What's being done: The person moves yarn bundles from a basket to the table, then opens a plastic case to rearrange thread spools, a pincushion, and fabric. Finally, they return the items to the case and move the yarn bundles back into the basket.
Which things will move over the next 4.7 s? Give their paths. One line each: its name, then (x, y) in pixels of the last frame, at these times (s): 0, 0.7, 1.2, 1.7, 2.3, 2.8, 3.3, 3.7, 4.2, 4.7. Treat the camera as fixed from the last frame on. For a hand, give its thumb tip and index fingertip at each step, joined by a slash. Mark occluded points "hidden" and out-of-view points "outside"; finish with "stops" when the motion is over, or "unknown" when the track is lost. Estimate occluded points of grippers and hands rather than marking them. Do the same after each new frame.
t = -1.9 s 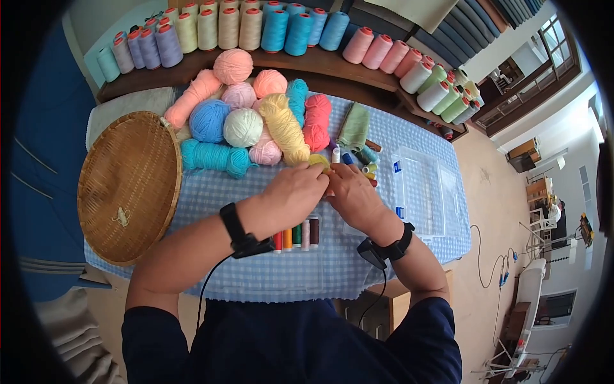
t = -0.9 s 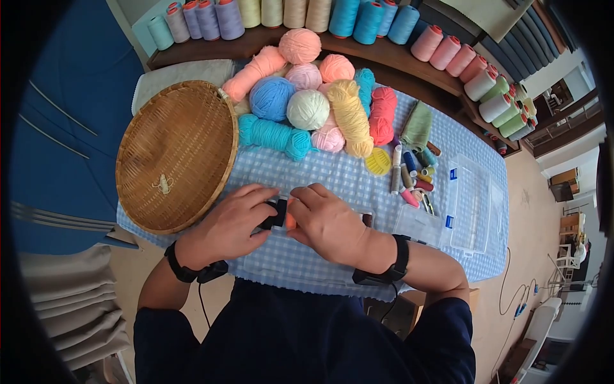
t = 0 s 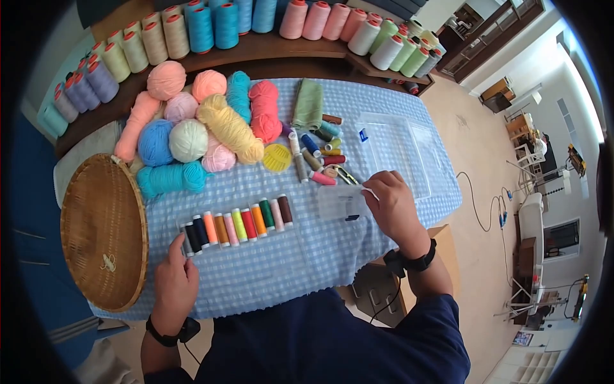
small clear box with blue latch: (342, 202) (339, 204) (242, 219) (241, 220) (242, 218) (250, 213) (249, 212) (235, 215) (245, 212) (247, 213)
metal thread snips: (347, 177) (347, 177) (347, 177) (347, 177) (347, 177) (345, 175) (346, 158) (230, 209) (236, 211) (236, 211)
left hand: (188, 263)/(180, 235) (191, 257)/(180, 229) (231, 244)/(223, 200) (234, 239)/(227, 199) (225, 243)/(214, 221) (227, 245)/(223, 202) (227, 243)/(218, 198) stops
right hand: (364, 198)/(365, 189) (353, 228)/(351, 198) (268, 231)/(253, 205) (264, 226)/(254, 213) (255, 210)/(254, 197) (348, 183)/(351, 179) (349, 180)/(351, 177) (258, 221)/(255, 213) (331, 172)/(339, 169) (330, 178)/(334, 172)

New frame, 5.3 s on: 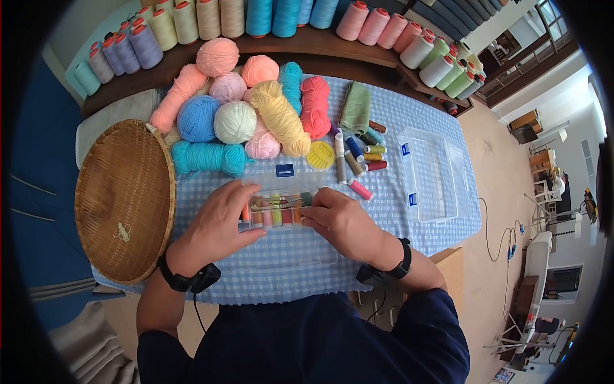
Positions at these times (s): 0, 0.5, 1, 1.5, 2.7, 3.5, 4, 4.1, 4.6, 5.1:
small pale pink coiled tape: (342, 197) (309, 215) (309, 212) (313, 215) (295, 237) (294, 241) (294, 243) (297, 235) (300, 238) (303, 240)
left hand: (258, 233)/(256, 187) (257, 235)/(256, 187) (256, 235)/(255, 191) (253, 237)/(255, 201) (295, 239)/(295, 228) (296, 251)/(296, 237) (302, 255)/(309, 236) (296, 250)/(300, 237) (289, 244)/(290, 243) (295, 254)/(291, 244)
right hand: (310, 225)/(307, 216) (317, 215)/(317, 207) (311, 226)/(313, 212) (315, 222)/(320, 211) (303, 252)/(299, 236) (304, 246)/(303, 231) (298, 246)/(306, 235) (302, 246)/(309, 235) (312, 242)/(310, 234) (314, 242)/(310, 235)

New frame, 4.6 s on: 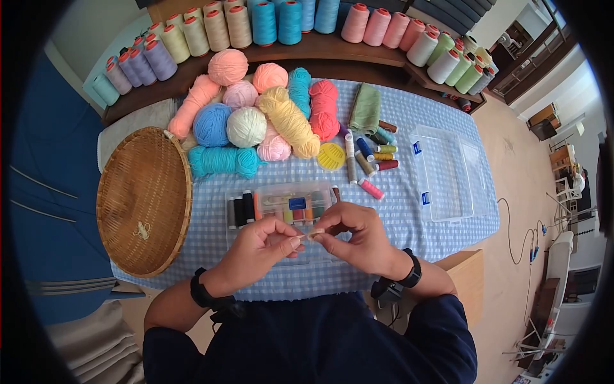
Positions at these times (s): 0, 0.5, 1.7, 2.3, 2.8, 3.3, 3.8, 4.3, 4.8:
small pale pink coiled tape: (307, 235) (309, 237) (303, 236) (301, 240) (306, 256) (316, 212) hidden hidden hidden
left hand: (296, 241)/(297, 240) (301, 251)/(298, 240) (299, 242)/(306, 229) (308, 252)/(304, 232) (308, 262)/(304, 254) (292, 243)/(297, 219) unknown
right hand: (318, 239)/(316, 230) (319, 238)/(315, 231) (310, 247)/(304, 223) (309, 243)/(300, 237) (311, 255)/(304, 251) (322, 220)/(321, 209) (327, 220)/(316, 208) (320, 224)/(312, 204) (316, 224)/(308, 204)

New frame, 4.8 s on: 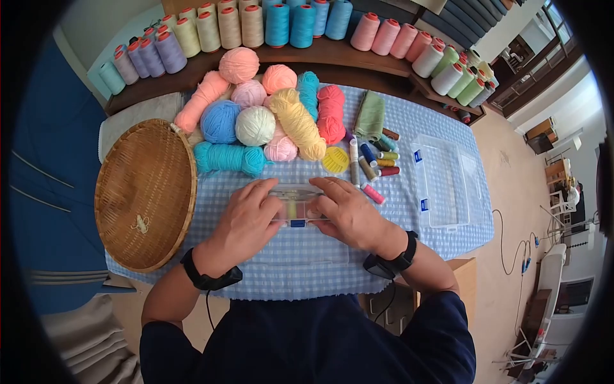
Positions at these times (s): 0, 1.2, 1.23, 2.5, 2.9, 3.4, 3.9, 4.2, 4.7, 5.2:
navy thread spool: (252, 204) (252, 204) (252, 204) (252, 204) (252, 204) (252, 204) (252, 204) (252, 204) (206, 204) (184, 214)
salmon thread spool: (262, 205) (262, 205) (262, 205) (262, 205) (262, 205) (262, 205) (262, 205) (262, 205) (219, 205) (197, 215)
small clear box with blue latch: (296, 208) (271, 245) (270, 246) (262, 249) (262, 249) (262, 249) (262, 249) (262, 249) (220, 263) (202, 278)
metal thread snips: (256, 236) (256, 236) (256, 236) (256, 236) (256, 236) (256, 236) (242, 241) (232, 244) (212, 251) (194, 265)
small pale pink coiled tape: hidden (279, 255) (279, 255) (279, 255) (279, 255) (279, 255) (279, 255) (279, 255) (241, 278) (218, 292)
round yellow needle case: (335, 160) (335, 160) (335, 160) (326, 240) (330, 255) (330, 255) (330, 255) (330, 255) (306, 277) (287, 287)
clear plastic tray of thread spools: (292, 230) (292, 230) (292, 230) (292, 230) (292, 230) (292, 230) (292, 230) (282, 239) (259, 245) (240, 254)
large clear case with two blue latches: (447, 181) (447, 181) (447, 181) (447, 181) (447, 181) (447, 181) (442, 187) (448, 191) (398, 209) (338, 200)
left hand: (276, 223)/(274, 208) (247, 268)/(247, 252) (247, 267)/(246, 252) (237, 247)/(232, 226) (238, 250)/(232, 217) (235, 229)/(226, 202) (236, 232)/(229, 202) (231, 234)/(222, 203) (187, 239)/(178, 200) (166, 254)/(157, 212)
right hand: (319, 225)/(314, 205) (314, 267)/(297, 254) (313, 266)/(297, 253) (341, 253)/(332, 243) (346, 240)/(348, 216) (362, 252)/(360, 230) (478, 221)/(473, 221) (481, 220)/(476, 217) (457, 195)/(448, 185) (405, 177)/(394, 175)

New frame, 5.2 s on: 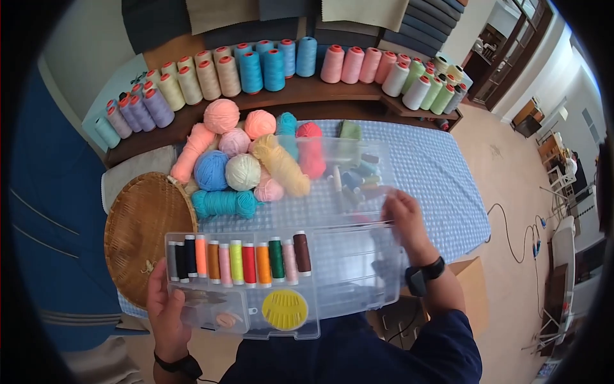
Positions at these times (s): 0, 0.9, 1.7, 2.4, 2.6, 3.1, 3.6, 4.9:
navy thread spool: (190, 256) (386, 163) (424, 167) stops
salmon thread spool: (201, 256) (396, 169) (427, 172) stops
small clear box with blue latch: (212, 310) (377, 206) (408, 185) stops
small pale pink coiled tape: (226, 320) (391, 221) (413, 194) stops
round yellow needle case: (285, 310) (425, 231) (430, 218) stops
clear plastic tray of thread spools: (243, 286) (396, 199) (423, 193) stops
large clear case with two blue latches: (326, 228) (288, 236) stops
bright pink thread spool: (360, 218) (360, 218) (360, 218) (372, 223) (365, 229) (341, 250) (339, 248) hidden
gray thread spool: (340, 203) (340, 203) (340, 203) (325, 223) (320, 229) (308, 245) hidden hidden
dark red thread spool: (373, 194) (373, 194) (373, 194) (373, 194) (373, 194) (373, 194) (373, 194) (384, 212)
left hand: (178, 291)/(166, 256) (256, 272)/(257, 252) (290, 278)/(290, 252) (352, 211)/(348, 206) (360, 212)/(359, 204) (301, 266)/(303, 258) (320, 273)/(318, 260) (351, 244)/(354, 236)
right hand: (386, 197)/(376, 197) (447, 199)/(448, 186) (378, 222)/(380, 209) (373, 228)/(378, 226) (373, 227)/(377, 224) (343, 265)/(339, 248) (338, 267)/(339, 256) (388, 220)/(393, 215)

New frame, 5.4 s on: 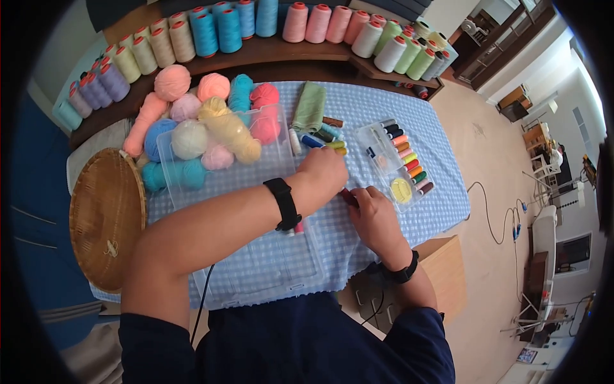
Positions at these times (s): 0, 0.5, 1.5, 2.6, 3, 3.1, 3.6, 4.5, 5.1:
dark red thread spool: (349, 198) (278, 226) hidden (279, 222) (279, 222) (279, 222) (279, 222) (279, 222) hidden
royal blue thread spool: (313, 142) (313, 142) (313, 142) (263, 225) (248, 231) (250, 233) (249, 220) hidden hidden
olive green thread spool: (336, 145) (336, 145) (336, 145) (336, 145) (336, 145) (336, 145) (331, 150) (346, 202) hidden
left hand: (325, 180)/(326, 175) (264, 238)/(260, 221) (302, 222)/(296, 212) (260, 235)/(254, 223) (250, 242)/(239, 229) (255, 251)/(242, 232) (264, 250)/(251, 242) (303, 166)/(303, 157) (228, 246)/(222, 238)
right hand: (352, 206)/(355, 197) (293, 245)/(289, 234) (332, 174)/(331, 164) (295, 239)/(296, 223) (264, 245)/(265, 233) (279, 235)/(280, 225) (338, 156)/(341, 149) (350, 209)/(355, 202) (253, 247)/(253, 230)

